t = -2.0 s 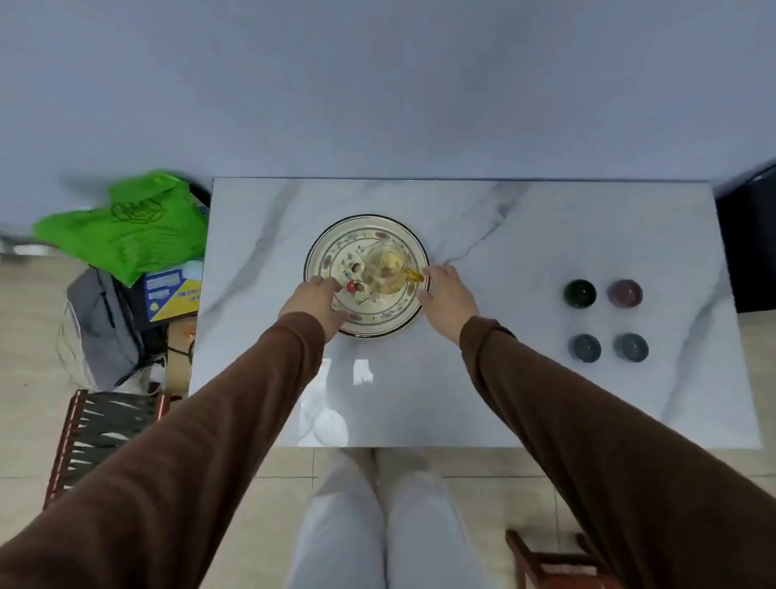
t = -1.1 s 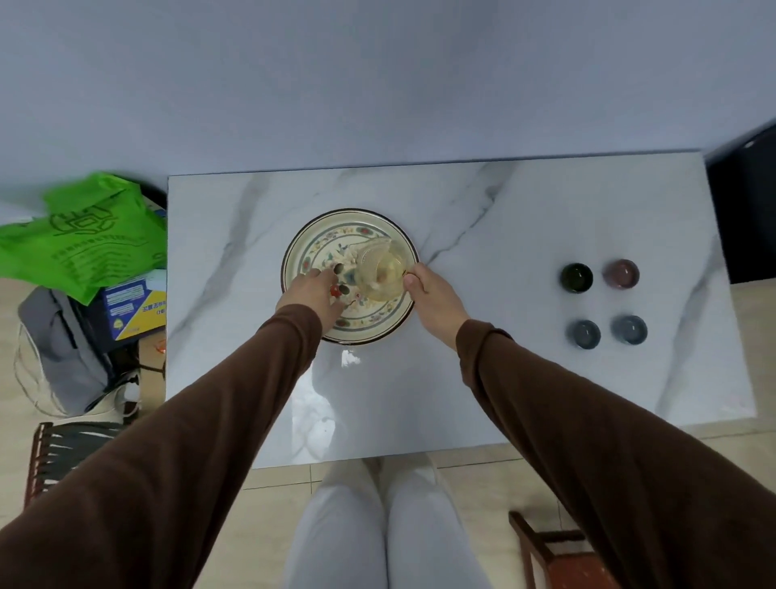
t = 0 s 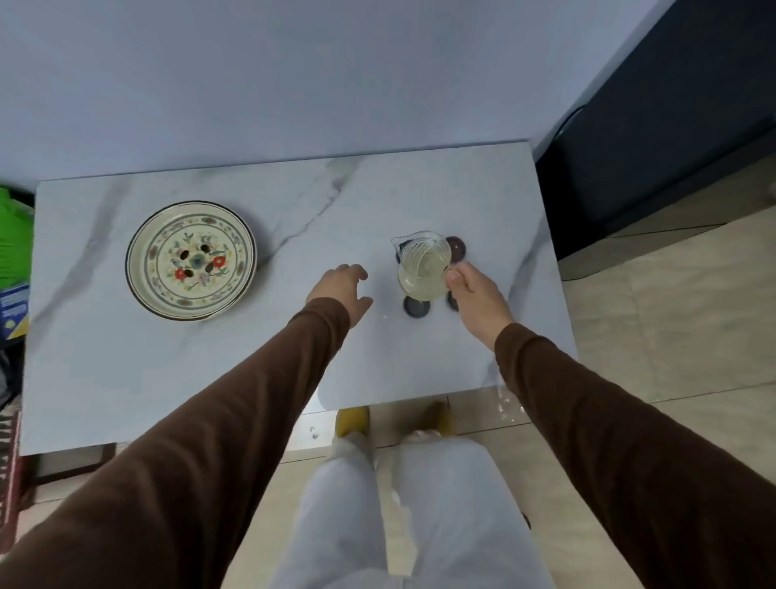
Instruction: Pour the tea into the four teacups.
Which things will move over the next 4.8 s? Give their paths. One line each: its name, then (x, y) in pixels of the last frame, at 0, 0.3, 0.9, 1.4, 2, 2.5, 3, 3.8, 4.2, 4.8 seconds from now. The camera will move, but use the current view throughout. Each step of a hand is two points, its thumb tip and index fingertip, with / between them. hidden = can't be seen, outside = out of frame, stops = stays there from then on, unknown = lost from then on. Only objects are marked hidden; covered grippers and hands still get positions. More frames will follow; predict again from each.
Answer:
glass fairness cup with yellow handle: (423, 265) (462, 254) (468, 237) (454, 238) (454, 244) (450, 244) (445, 243) (443, 243) (445, 245) (458, 256)
left hand: (369, 297)/(362, 275) (409, 292)/(397, 270) (423, 271)/(406, 247) (418, 269)/(401, 235) (418, 272)/(402, 244) (419, 271)/(405, 248) (423, 275)/(408, 248) (421, 272)/(406, 246) (419, 271)/(404, 244) (411, 277)/(398, 256)
right hand: (452, 273)/(449, 287) (489, 261)/(487, 277) (492, 228)/(490, 238) (465, 221)/(467, 228) (451, 230)/(460, 229) (441, 232)/(454, 232) (434, 230)/(449, 232) (432, 231)/(445, 230) (434, 231)/(448, 232) (470, 239)/(472, 247)

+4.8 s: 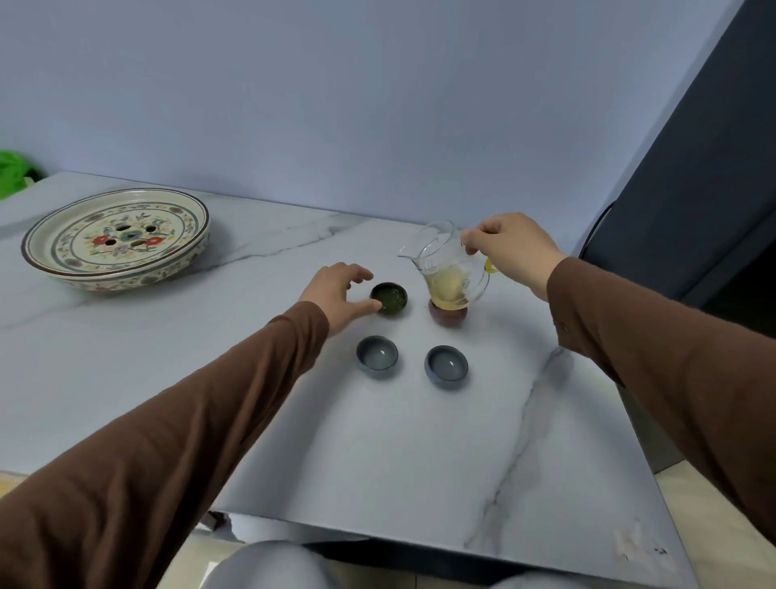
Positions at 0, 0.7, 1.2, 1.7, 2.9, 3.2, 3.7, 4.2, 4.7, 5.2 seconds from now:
glass fairness cup with yellow handle: (447, 267) (432, 333) (426, 330) (425, 325) (443, 327) (487, 302) (528, 285) (502, 281) (490, 275) (487, 268)
left hand: (378, 305)/(370, 278) (385, 377)/(373, 335) (383, 372)/(373, 333) (383, 373)/(374, 334) (383, 375)/(371, 327) (405, 343)/(389, 295) (455, 321)/(445, 280) (457, 323)/(447, 293) stops
right hand: (465, 233)/(469, 254) (423, 296)/(438, 307) (412, 292)/(432, 300) (410, 289)/(429, 295) (440, 295)/(458, 310) (504, 266)/(510, 288) (528, 253)/(542, 267) (497, 252)/(506, 259) (491, 248)/(497, 254) (493, 239)/(497, 244)

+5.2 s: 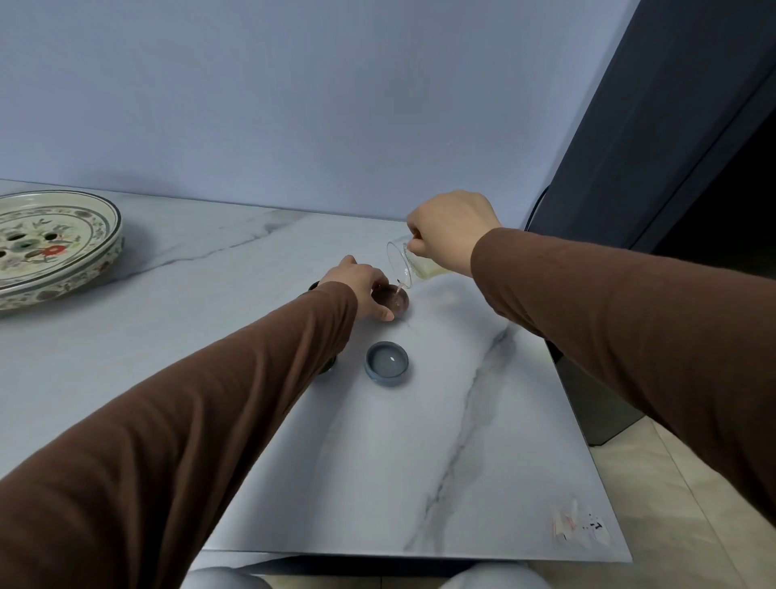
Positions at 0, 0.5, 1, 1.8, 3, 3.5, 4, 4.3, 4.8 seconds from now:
glass fairness cup with yellow handle: (421, 259) (420, 256) (439, 264) (442, 328) (407, 328) (398, 329) (393, 327) (398, 329) (449, 338)
left hand: (397, 316)/(386, 284) (394, 314)/(385, 282) (395, 314)/(385, 281) (393, 382)/(378, 337) stops
right hand: (424, 228)/(429, 234) (424, 225)/(427, 231) (433, 235)/(445, 243) (436, 295)/(452, 304) (411, 294)/(421, 302) (397, 303)/(412, 304) (398, 297)/(404, 308) (401, 300)/(409, 305) (453, 306)/(468, 318)

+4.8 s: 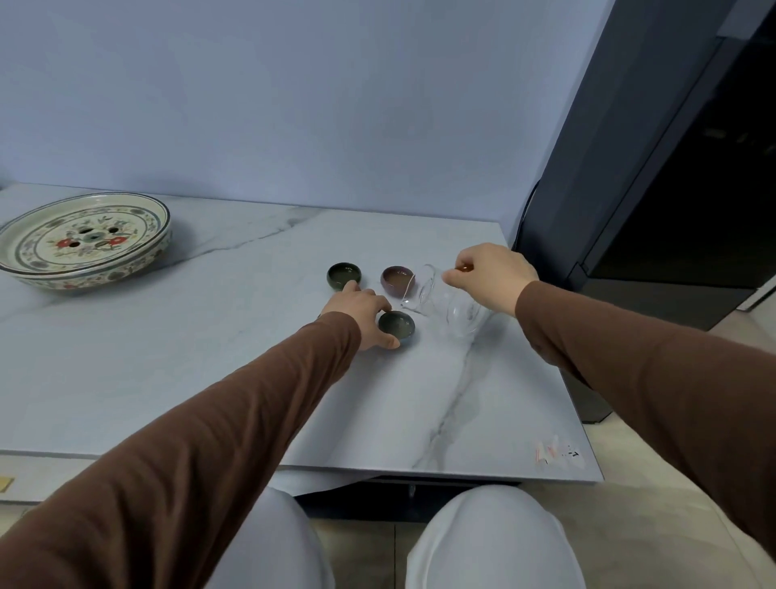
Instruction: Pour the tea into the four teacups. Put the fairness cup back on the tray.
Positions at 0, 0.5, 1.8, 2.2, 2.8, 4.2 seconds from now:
glass fairness cup with yellow handle: (446, 300) (420, 269) (276, 169) (81, 60) outside (94, 204)
left hand: (400, 340)/(387, 305) (366, 296)/(361, 275) (232, 214)/(230, 216) (18, 147)/(31, 157) outside (10, 206)/(33, 213)
right hand: (449, 273)/(462, 284) (439, 242)/(444, 262) (312, 150)/(313, 177) (137, 36)/(154, 82) outside (123, 198)/(118, 210)

